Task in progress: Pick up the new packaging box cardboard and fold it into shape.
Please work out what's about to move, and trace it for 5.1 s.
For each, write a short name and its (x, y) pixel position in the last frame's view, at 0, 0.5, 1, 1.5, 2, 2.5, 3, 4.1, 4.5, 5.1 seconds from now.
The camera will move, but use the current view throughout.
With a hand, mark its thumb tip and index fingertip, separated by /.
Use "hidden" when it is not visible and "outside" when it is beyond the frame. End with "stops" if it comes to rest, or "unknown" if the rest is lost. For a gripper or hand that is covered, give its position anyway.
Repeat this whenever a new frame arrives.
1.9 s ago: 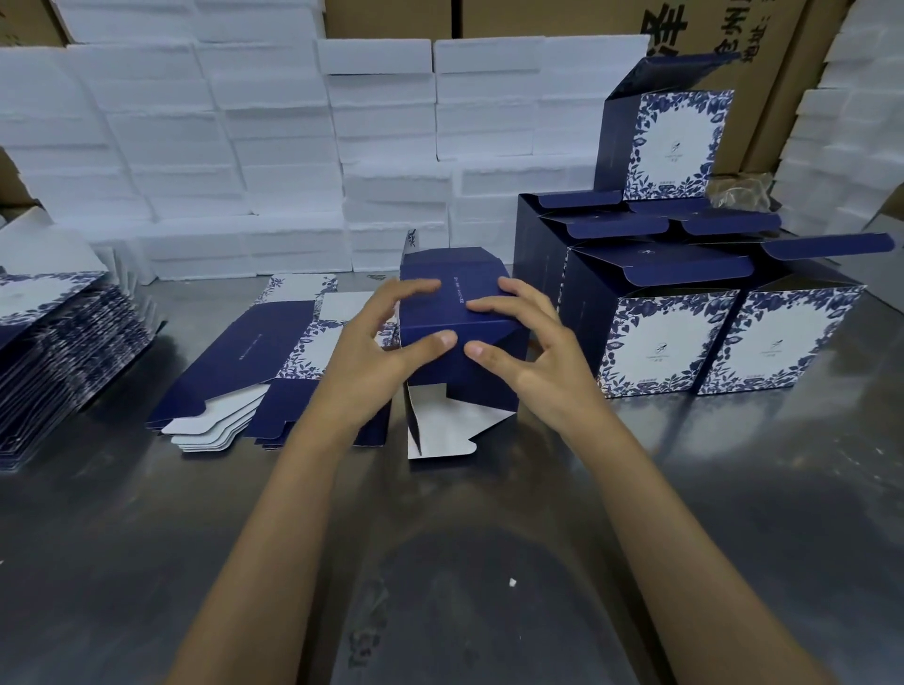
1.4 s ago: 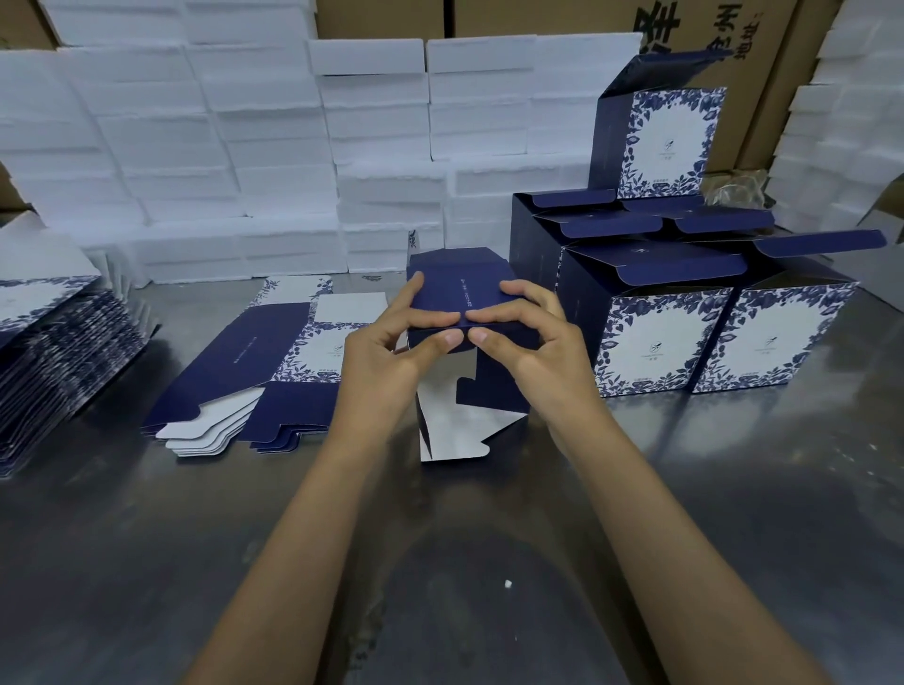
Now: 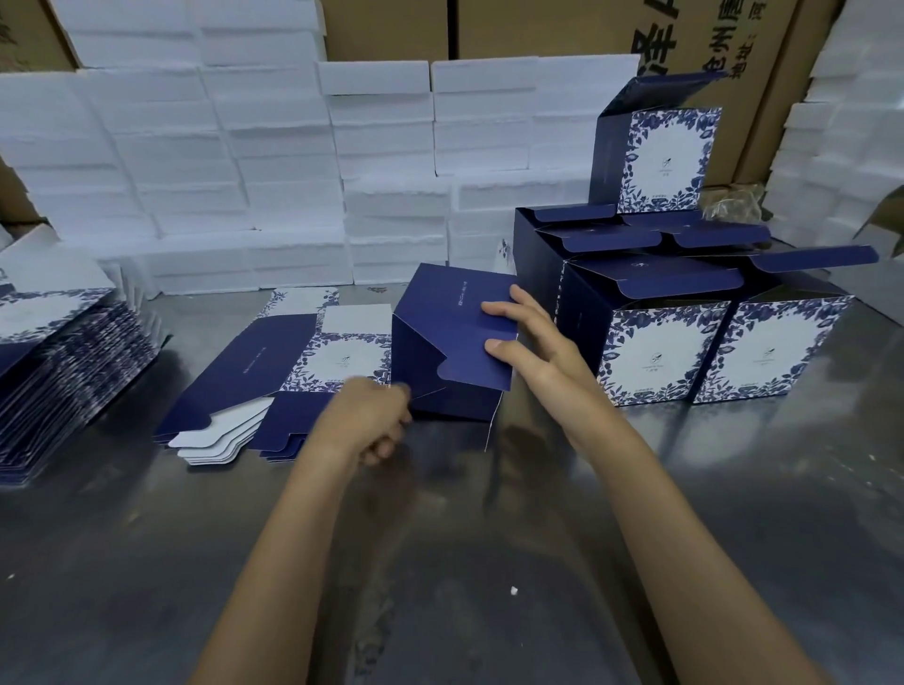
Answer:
navy floral packaging box: (452, 343) (461, 353) (457, 350) (471, 353) (476, 351) (465, 344) (466, 339) (479, 337) (468, 333) (478, 336)
left hand: (396, 399)/(404, 419) (460, 356)/(457, 317) (461, 352)/(453, 318) (472, 347)/(469, 326) (455, 344)/(461, 324) (430, 336)/(445, 321) (447, 367)/(460, 351) (451, 374)/(442, 301) (418, 312)/(396, 286) (393, 291)/(417, 293)
right hand: (487, 342)/(477, 304) (480, 358)/(482, 307) (483, 357)/(483, 313) (474, 353)/(476, 326) (490, 345)/(484, 323) (507, 325)/(505, 291) (490, 391)/(487, 335) (492, 349)/(517, 342) (519, 312)/(503, 326) (550, 279)/(520, 287)

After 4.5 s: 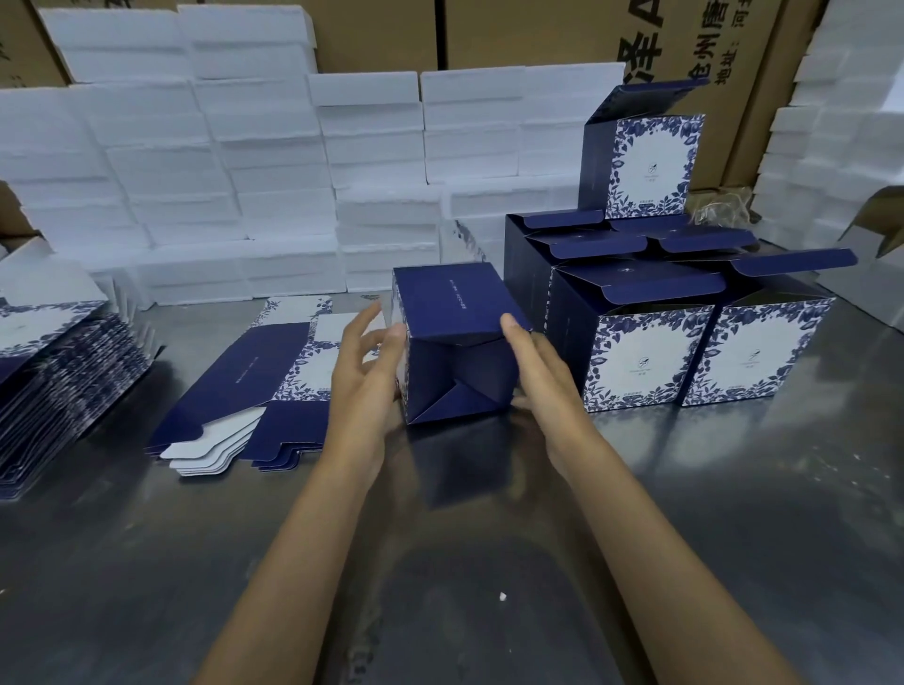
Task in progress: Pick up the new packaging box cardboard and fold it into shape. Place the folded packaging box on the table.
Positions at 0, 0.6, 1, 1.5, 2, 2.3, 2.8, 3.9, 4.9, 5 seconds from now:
navy floral packaging box: (456, 340) (465, 344) (472, 362) (471, 360) (474, 360) (470, 363) (456, 383) (472, 401) (483, 421) (483, 422)
left hand: (405, 321)/(384, 295) (380, 301)/(405, 302) (436, 337)/(414, 365) (427, 307)/(397, 336) (417, 308)/(406, 325) (429, 301)/(426, 302) (413, 327)/(415, 301) (425, 343)/(419, 320) (457, 316)/(456, 337) (460, 314)/(462, 336)
right hand: (505, 319)/(491, 333) (533, 287)/(507, 294) (488, 341)/(518, 277) (494, 336)/(510, 278) (497, 338)/(506, 282) (500, 303)/(501, 278) (487, 351)/(537, 374) (505, 312)/(537, 343) (468, 316)/(469, 331) (464, 318)/(470, 336)

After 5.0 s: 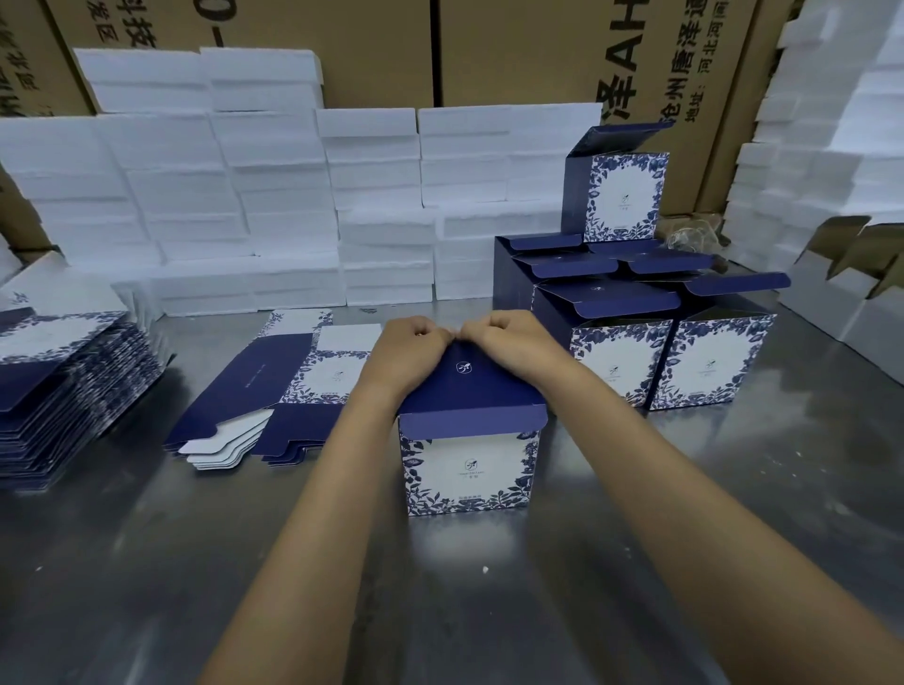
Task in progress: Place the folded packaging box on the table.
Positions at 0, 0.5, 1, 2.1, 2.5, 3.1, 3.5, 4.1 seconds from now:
navy floral packaging box: (470, 421) (473, 427) (477, 424) (490, 423) (491, 421) (526, 179) (559, 198) (555, 194)
left hand: (451, 326)/(453, 345) (428, 326)/(424, 349) (423, 326)/(417, 337) (475, 414)/(473, 394) (461, 414)/(468, 385) (494, 232)/(484, 128) (527, 211)/(530, 142) (521, 239)/(512, 165)
right hand: (454, 329)/(460, 345) (472, 335)/(483, 344) (473, 327)/(477, 333) (496, 415)/(489, 390) (515, 408)/(502, 382) (560, 142)/(541, 122) (585, 175)/(572, 149) (566, 220)/(550, 192)

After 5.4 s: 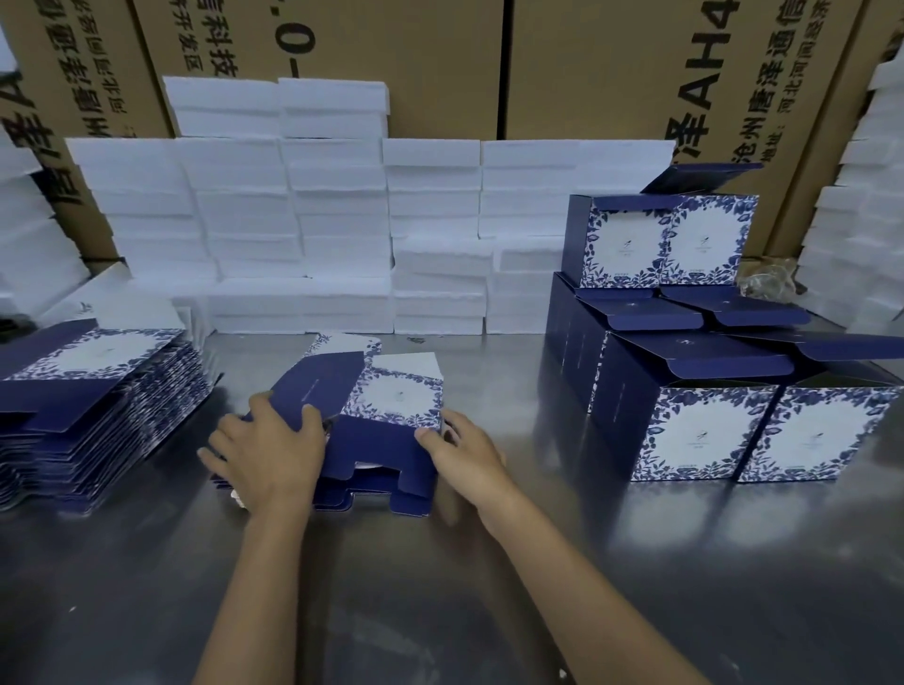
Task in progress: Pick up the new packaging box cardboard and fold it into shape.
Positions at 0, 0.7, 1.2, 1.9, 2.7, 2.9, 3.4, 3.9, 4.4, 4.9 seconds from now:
navy floral packaging box: (343, 412) (490, 382) (478, 405) (484, 404) (472, 415) (465, 441) (499, 399) (511, 415) (511, 416) (494, 418)
left hand: (305, 412)/(262, 406) (442, 382)/(435, 356) (470, 413)/(460, 392) (436, 429)/(434, 411) (394, 377)/(408, 396) (375, 372)/(393, 400) (458, 405)/(451, 377) (497, 478)/(486, 367) (512, 415)/(499, 380) (483, 433)/(479, 391)
right hand: (419, 427)/(425, 414) (534, 417)/(513, 431) (555, 423)/(541, 405) (560, 431)/(550, 404) (559, 429)/(543, 414) (555, 437)/(537, 433) (605, 391)/(563, 385) (569, 460)/(544, 406) (528, 430)/(552, 404) (525, 490)/(564, 495)

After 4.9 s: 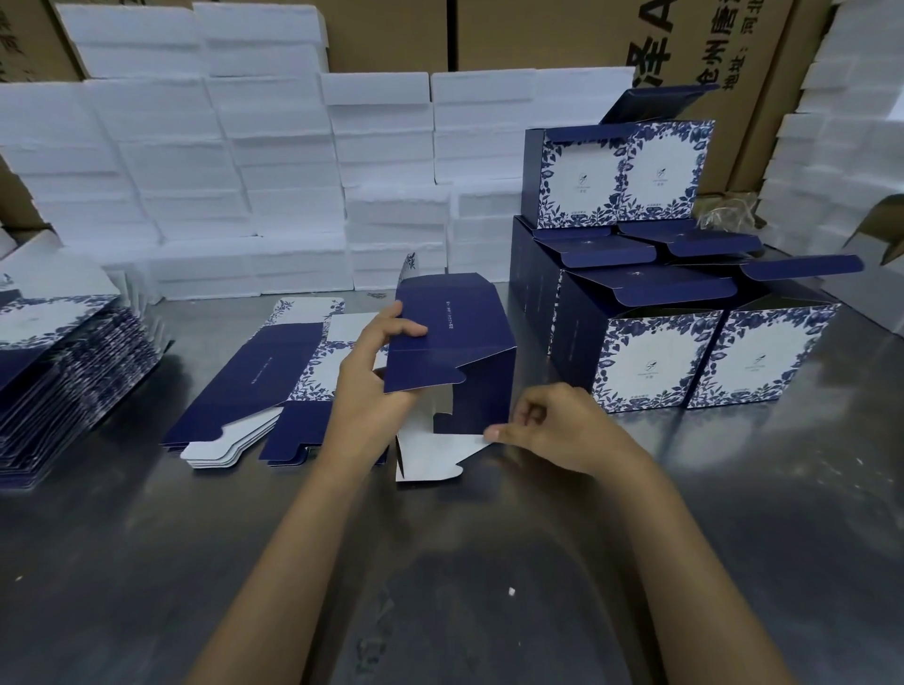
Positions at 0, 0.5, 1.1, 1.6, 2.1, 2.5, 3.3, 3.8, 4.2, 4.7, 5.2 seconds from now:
navy floral packaging box: (452, 364) (453, 365) (462, 366) (467, 366) (466, 368) (465, 366) (472, 348) (451, 360) (461, 366) stops
left hand: (434, 377)/(427, 335) (443, 373)/(430, 333) (448, 375)/(439, 332) (475, 404)/(461, 327) (457, 363)/(454, 344) (450, 357)/(451, 334) (483, 435)/(486, 453) (440, 360)/(440, 323) (451, 366)/(452, 340) (449, 358)/(454, 338) (471, 378)/(464, 346)
right hand: (482, 431)/(520, 433) (488, 404)/(535, 420) (507, 370)/(540, 390) (485, 366)/(490, 326) (468, 363)/(473, 344) (474, 361)/(484, 317) (517, 350)/(496, 311) (470, 375)/(474, 332) (468, 373)/(469, 343) (474, 363)/(471, 342) (488, 358)/(486, 332)

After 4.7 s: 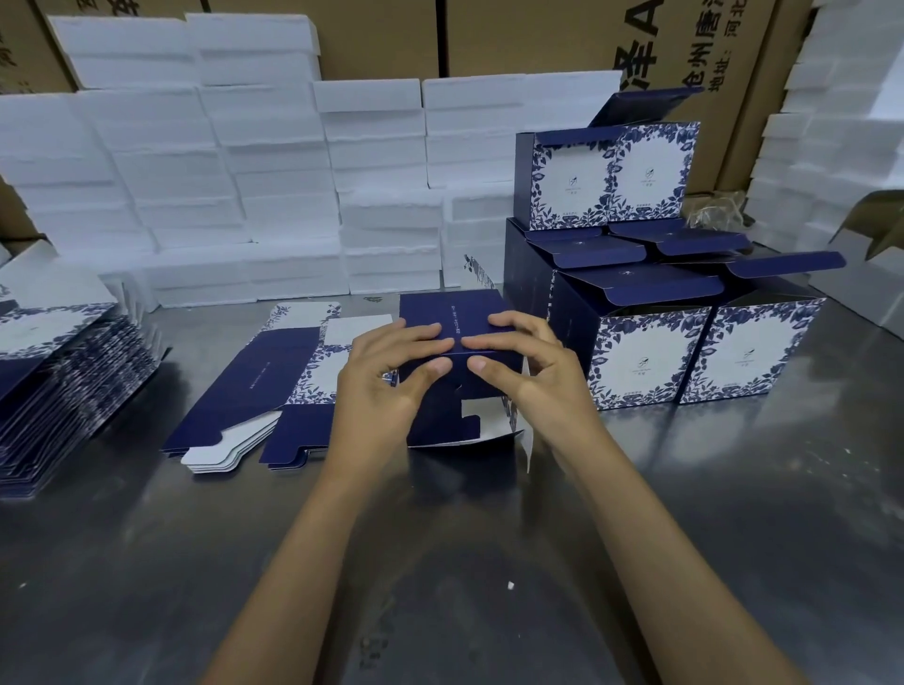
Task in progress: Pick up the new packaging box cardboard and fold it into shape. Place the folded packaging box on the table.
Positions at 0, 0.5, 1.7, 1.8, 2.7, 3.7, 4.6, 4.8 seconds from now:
navy floral packaging box: (459, 367) (461, 364) (473, 357) (471, 357) (459, 321) (472, 366) stops
left hand: (445, 359)/(450, 339) (467, 377)/(460, 347) (458, 412)/(422, 315) (460, 410)/(420, 314) (468, 355)/(350, 273) (427, 323)/(401, 353) (413, 317)/(394, 330) (415, 303)/(401, 324)
right hand: (470, 363)/(466, 342) (483, 358)/(481, 332) (484, 366)/(499, 354) (481, 370)/(498, 355) (542, 353)/(528, 309) (500, 338)/(508, 294) (502, 351)/(508, 286) (497, 349)/(499, 293)

